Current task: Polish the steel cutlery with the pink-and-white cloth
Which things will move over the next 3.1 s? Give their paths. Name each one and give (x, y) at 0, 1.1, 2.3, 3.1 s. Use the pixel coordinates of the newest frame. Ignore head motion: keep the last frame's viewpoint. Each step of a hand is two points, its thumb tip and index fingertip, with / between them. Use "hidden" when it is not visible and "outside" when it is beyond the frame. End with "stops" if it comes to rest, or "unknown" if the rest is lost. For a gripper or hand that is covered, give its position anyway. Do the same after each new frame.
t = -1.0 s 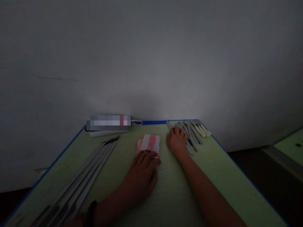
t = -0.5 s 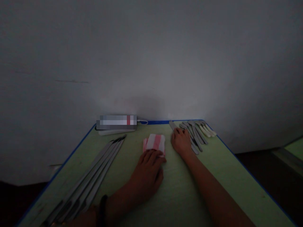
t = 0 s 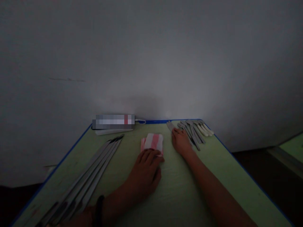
pink-and-white striped cloth: (152, 144) (148, 150) (147, 148) (163, 141)
steel table knife: (101, 172) (100, 172) (124, 169) (131, 165)
left hand: (158, 170)/(165, 162) (112, 155)/(105, 152) (140, 138)/(138, 143) (131, 166)/(129, 167)
right hand: (173, 135)/(172, 131) (152, 142)/(151, 140) (148, 148)/(152, 142) (174, 136)/(173, 135)

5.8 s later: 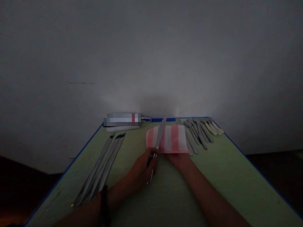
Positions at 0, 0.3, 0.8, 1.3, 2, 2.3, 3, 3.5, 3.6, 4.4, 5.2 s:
pink-and-white striped cloth: (169, 139) (169, 138) (169, 136) (164, 136) (153, 142) (171, 134) (179, 129) (185, 126) (187, 125) (162, 137) (166, 132)
steel table knife: (157, 150) (160, 149) (168, 159) (164, 147) (161, 147) (167, 157) (172, 154) (170, 152) (165, 150) (163, 153) (164, 148)
left hand: (156, 157)/(159, 156) (157, 158)/(160, 159) (164, 180)/(169, 175) (161, 160)/(161, 166) (161, 161)/(156, 177) (163, 169)/(160, 181) (164, 168)/(160, 178) (161, 163)/(159, 174) (160, 160)/(159, 171) (163, 167)/(165, 165) (160, 158)/(163, 159)

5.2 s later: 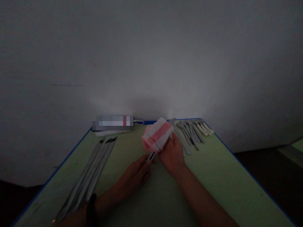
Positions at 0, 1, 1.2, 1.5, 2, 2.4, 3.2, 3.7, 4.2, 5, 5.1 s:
pink-and-white striped cloth: (158, 135) (152, 144) (171, 134) (183, 134) (156, 144) (176, 134) (158, 142) (176, 132) (151, 143) (162, 139) (149, 148)
steel table knife: (156, 151) (155, 152) (162, 159) (165, 155) (154, 153) (161, 158) (156, 153) (163, 155) (157, 151) (160, 158) (157, 152)
left hand: (152, 162)/(155, 163) (152, 166)/(154, 170) (157, 173)/(158, 176) (152, 166)/(157, 167) (151, 166)/(152, 168) (154, 171)/(152, 175) (151, 169)/(152, 172) (151, 167)/(148, 181) (149, 162)/(146, 174) (154, 173)/(146, 188) (152, 168)/(145, 185)
right hand: (169, 132)/(161, 131) (164, 137)/(157, 144) (181, 130)/(173, 132) (189, 129)/(182, 127) (168, 137)/(154, 138) (185, 130)/(173, 128) (171, 136)/(160, 140) (187, 128)/(176, 128) (166, 136)/(157, 143) (173, 133)/(163, 137) (161, 139)/(154, 143)

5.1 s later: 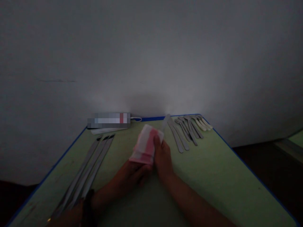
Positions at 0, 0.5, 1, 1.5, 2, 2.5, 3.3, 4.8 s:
pink-and-white striped cloth: (146, 145) (150, 141) (148, 142) (173, 128) (152, 137) (178, 127) (180, 128) (166, 134)
steel table knife: (154, 149) (157, 148) (156, 143) (162, 151) (155, 148) (163, 152) (162, 154) (159, 155)
left hand: (150, 166)/(142, 182) (151, 163)/(145, 177) (144, 155)/(143, 167) (150, 164)/(143, 179) (148, 160)/(143, 173) (150, 166)/(143, 182) (151, 168)/(150, 177) (150, 169)/(149, 171)
right hand: (159, 136)/(152, 140) (163, 135)/(156, 137) (158, 137)/(151, 142) (184, 123)/(174, 126) (164, 130)/(161, 146) (189, 124)/(178, 128) (189, 123)/(179, 124) (174, 130)/(166, 137)

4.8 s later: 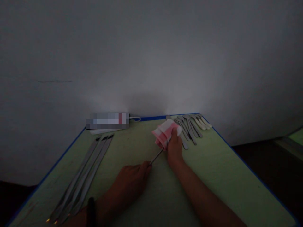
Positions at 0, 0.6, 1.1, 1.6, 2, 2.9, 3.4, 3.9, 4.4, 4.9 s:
pink-and-white striped cloth: (166, 133) (172, 129) (146, 143) (144, 145) (154, 138) (173, 129) (150, 142) (176, 129) (150, 142) (151, 141)
steel table knife: (159, 154) (159, 153) (154, 147) (153, 149) (158, 151) (161, 154) (156, 148) (163, 156) (156, 150) (156, 148)
left hand: (150, 169)/(149, 170) (149, 165)/(148, 178) (147, 163)/(148, 170) (149, 162)/(147, 178) (152, 166)/(148, 181) (153, 168)/(146, 185) (150, 163)/(146, 180) (154, 173)/(146, 191) (152, 166)/(149, 181) (150, 168)/(150, 167)
right hand: (174, 129)/(166, 136) (182, 123)/(173, 131) (155, 136)/(152, 148) (154, 139)/(150, 141) (165, 133)/(158, 136) (183, 124)/(175, 131) (160, 134)/(156, 147) (185, 123)/(178, 128) (160, 135)/(154, 140) (160, 136)/(156, 137)

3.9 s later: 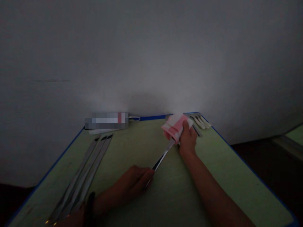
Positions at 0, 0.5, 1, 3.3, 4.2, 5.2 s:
pink-and-white striped cloth: (176, 128) (150, 141) (151, 140) (175, 129) (177, 128) (171, 128)
steel table knife: (163, 156) (156, 150) (156, 148) (161, 156) (161, 149) (160, 149)
left hand: (155, 173)/(147, 191) (153, 165)/(150, 181) (151, 168)/(151, 167) (151, 171)/(150, 175) (150, 164)/(144, 179) (150, 161)/(154, 167)
right hand: (185, 122)/(178, 127) (160, 134)/(155, 140) (161, 135)/(156, 136) (185, 125)/(174, 132) (186, 121)/(178, 128) (178, 124)/(169, 128)

